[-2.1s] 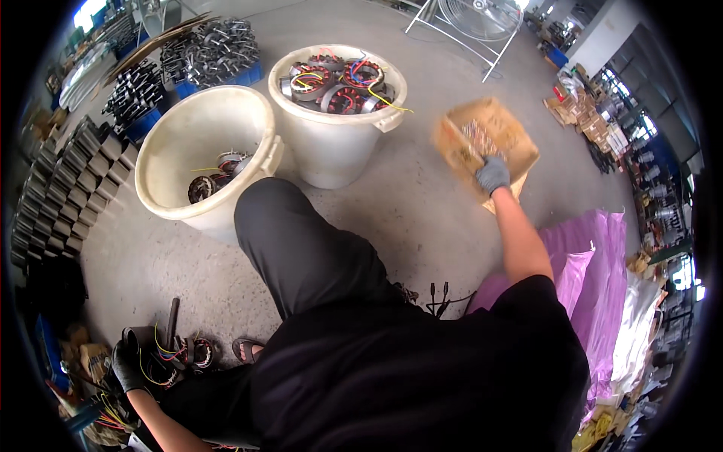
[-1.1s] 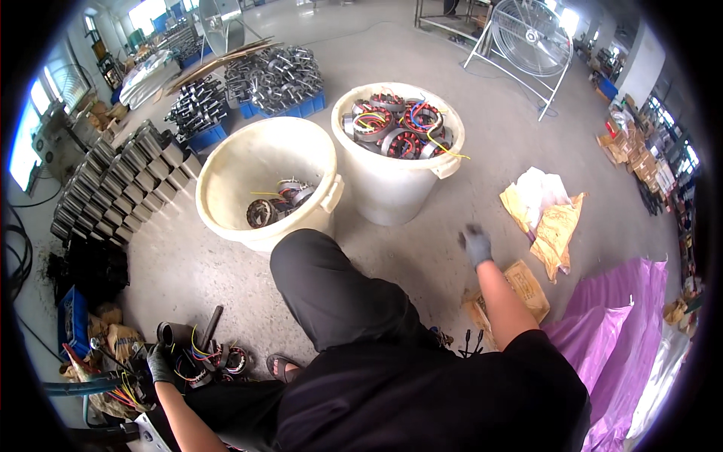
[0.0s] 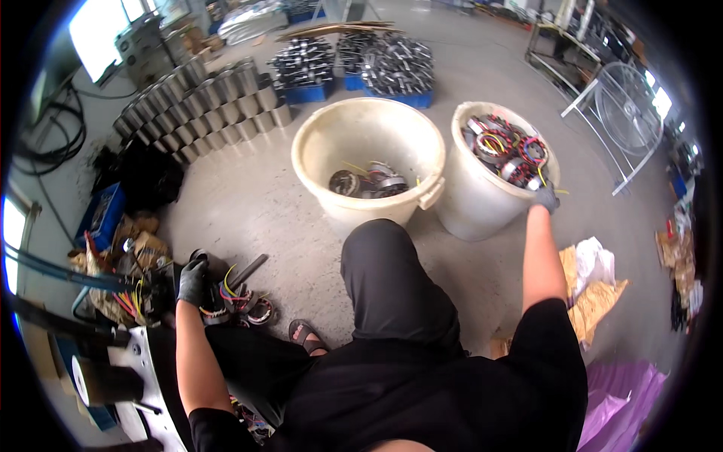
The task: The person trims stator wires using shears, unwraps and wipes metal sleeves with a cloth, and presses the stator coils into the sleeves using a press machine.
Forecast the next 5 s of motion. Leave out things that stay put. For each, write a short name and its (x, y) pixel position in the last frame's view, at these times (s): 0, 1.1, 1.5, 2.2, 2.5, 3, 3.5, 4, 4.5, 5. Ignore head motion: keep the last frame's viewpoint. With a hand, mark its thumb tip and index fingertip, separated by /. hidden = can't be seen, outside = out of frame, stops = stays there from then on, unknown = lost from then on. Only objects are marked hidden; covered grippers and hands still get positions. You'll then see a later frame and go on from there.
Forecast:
white bucket full of stators: (495, 169) (462, 155) stops
mostly empty white bucket: (368, 164) (368, 153) (379, 115) (382, 117) (386, 103) stops
left hand: (205, 258)/(208, 259) (202, 260)/(201, 263) (199, 271)/(204, 270) (192, 278)/(196, 278) (126, 319)/(126, 313) outside (281, 447)/(274, 451) (266, 425)/(262, 423) outside outside
right hand: (548, 174)/(551, 190) (402, 174)/(410, 158) (364, 116)/(371, 97) (375, 109)/(372, 90) (316, 154)/(296, 151) (218, 261)/(209, 272) (249, 259)/(248, 256) (274, 238)/(271, 236) (253, 250)/(251, 247) (245, 260)/(243, 257)

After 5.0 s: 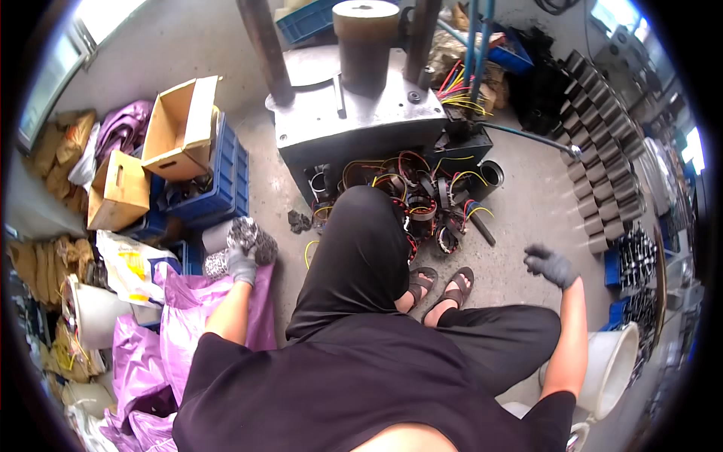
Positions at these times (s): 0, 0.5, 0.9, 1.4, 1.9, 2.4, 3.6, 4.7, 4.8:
sleeve in black-and-white patterned wrap: (255, 242) (251, 236) (247, 231) stops
solid cylindrical metal block: (366, 21) (366, 21) (366, 21) (366, 21) (366, 21) (366, 21) (366, 21) (399, 55) (426, 95)
dark thick-walled metal tube: (365, 67) (365, 67) (365, 67) (365, 67) (365, 67) (365, 67) (365, 67) (370, 50) (362, 50)
left hand: (255, 249)/(244, 244) (202, 248)/(194, 251) (201, 249)/(193, 253) (242, 223)/(234, 226) (249, 211)/(244, 206) (349, 118)/(342, 112) (352, 203)/(351, 194) (377, 91)/(343, 64) (368, 86)/(330, 61)
right hand: (528, 259)/(525, 251) (499, 200)/(494, 190) (503, 218)/(497, 206) (513, 259)/(510, 250) (480, 239)/(476, 226) (447, 197)/(443, 183) (462, 205)/(454, 193) (396, 84)/(410, 46) (427, 104)/(438, 86)

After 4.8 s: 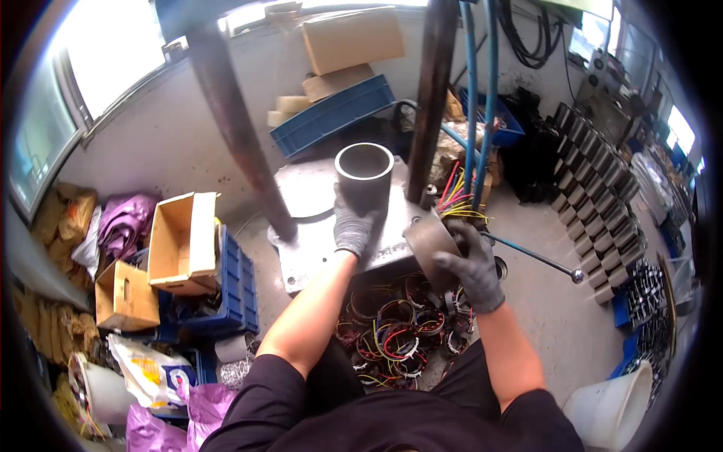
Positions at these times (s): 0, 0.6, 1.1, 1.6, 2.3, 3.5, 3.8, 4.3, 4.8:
solid cylindrical metal block: (435, 249) (441, 320) (456, 306) (469, 297) (434, 309) (371, 207) (357, 194) stops
dark thick-walled metal tube: (365, 181) (391, 139) (397, 145) stops
round flat metal plate: (306, 189) (306, 189) (317, 186) (321, 189) (354, 215) (344, 203) (352, 203) stops
left hand: (373, 213)/(332, 186) (396, 170)/(360, 144) (304, 165)/(290, 164) (309, 162)/(293, 164) (349, 193)/(343, 192) (320, 221)/(326, 227) (328, 221)/(336, 226) (377, 255)/(371, 253) (371, 257)/(362, 257)
right hand: (437, 262)/(446, 228) (443, 323)/(448, 307) (467, 303)/(461, 296) (486, 296)/(472, 294) (438, 298)/(437, 289) (386, 231)/(370, 204) (366, 213)/(353, 189) (485, 290)/(474, 283) (497, 287)/(497, 276)

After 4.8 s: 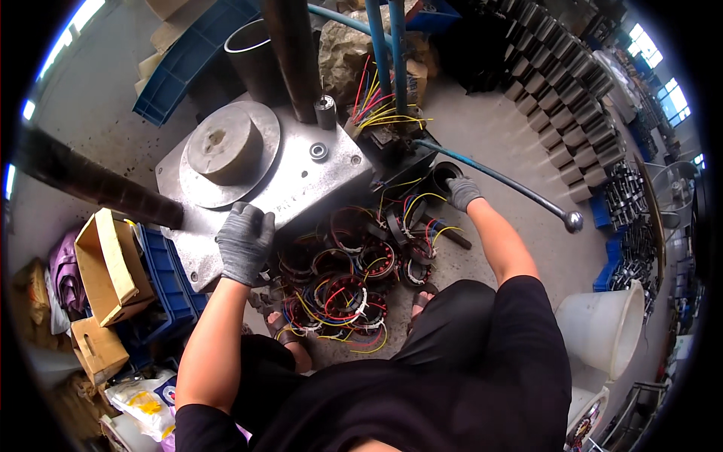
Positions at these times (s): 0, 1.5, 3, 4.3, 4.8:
solid cylindrical metal block: (225, 147) (225, 147) (225, 147) (230, 160) (237, 156)
shiny steel sleeve: (444, 180) (387, 211) (213, 112) (203, 108) (203, 108)
left hand: (269, 216)/(259, 221) (361, 240)/(347, 199) (214, 166)/(194, 147) (201, 193)/(183, 176) (323, 245)/(319, 234)
right hand: (451, 196)/(450, 183) (411, 208)/(403, 179) (345, 183)/(330, 175) (348, 292)/(324, 292) (394, 253)/(389, 246)

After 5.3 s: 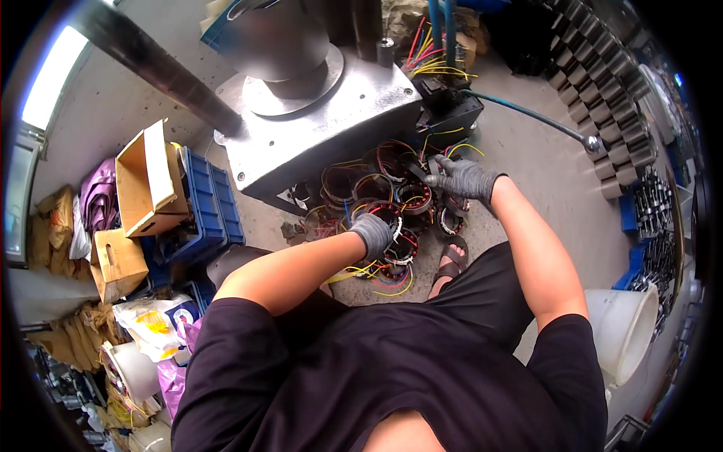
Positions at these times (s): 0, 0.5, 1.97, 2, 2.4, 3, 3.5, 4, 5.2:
stator coil with colored wires: (385, 225) (390, 205) (360, 107) (359, 106) (327, 113) (346, 120) (316, 128) (320, 135) (330, 131)
thin metal pick tool: hidden hidden hidden hidden hidden hidden (433, 112) (422, 165) (436, 144)
left hand: (377, 250)/(380, 236) (399, 220)/(387, 211) (329, 101)/(349, 105) (327, 102)/(348, 105) (297, 104)/(302, 110) (321, 109)/(323, 118) (291, 120)/(298, 127) (305, 127)/(309, 113) (292, 124)/(308, 121)
right hand: (427, 181)/(439, 153) (429, 147)/(436, 126) (377, 122)/(380, 82) (376, 121)/(379, 81) (402, 55)/(410, 45) (398, 34)/(405, 33) (434, 109)/(425, 89) (407, 156)/(392, 143) (391, 121)/(373, 121)

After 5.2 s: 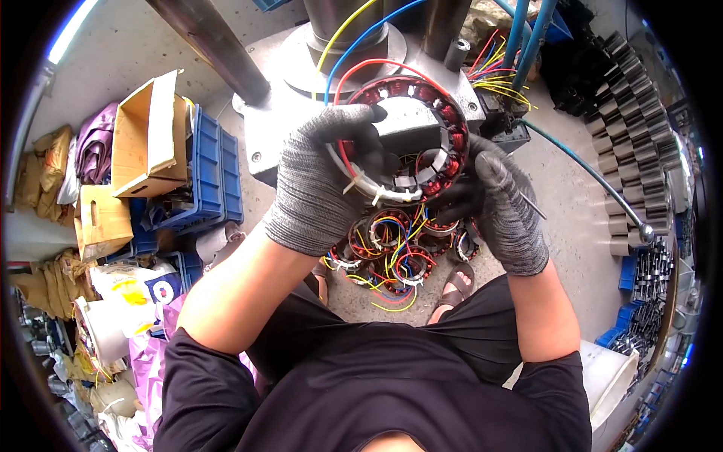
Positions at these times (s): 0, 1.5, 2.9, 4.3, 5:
stator coil with colored wires: (401, 139) (445, 152) (439, 161) (458, 166) (419, 136)
thin metal pick tool: (520, 194) (519, 196) (495, 205) (539, 171) (551, 173)
left hand: (355, 117)/(374, 117) (429, 154)/(456, 130) (424, 153)/(419, 107) (442, 228)/(433, 175) (336, 101)/(444, 129)
right hand: (483, 153)/(448, 139) (480, 169)/(452, 140) (445, 192)/(449, 142) (540, 143)/(466, 160) (539, 158)/(523, 125)

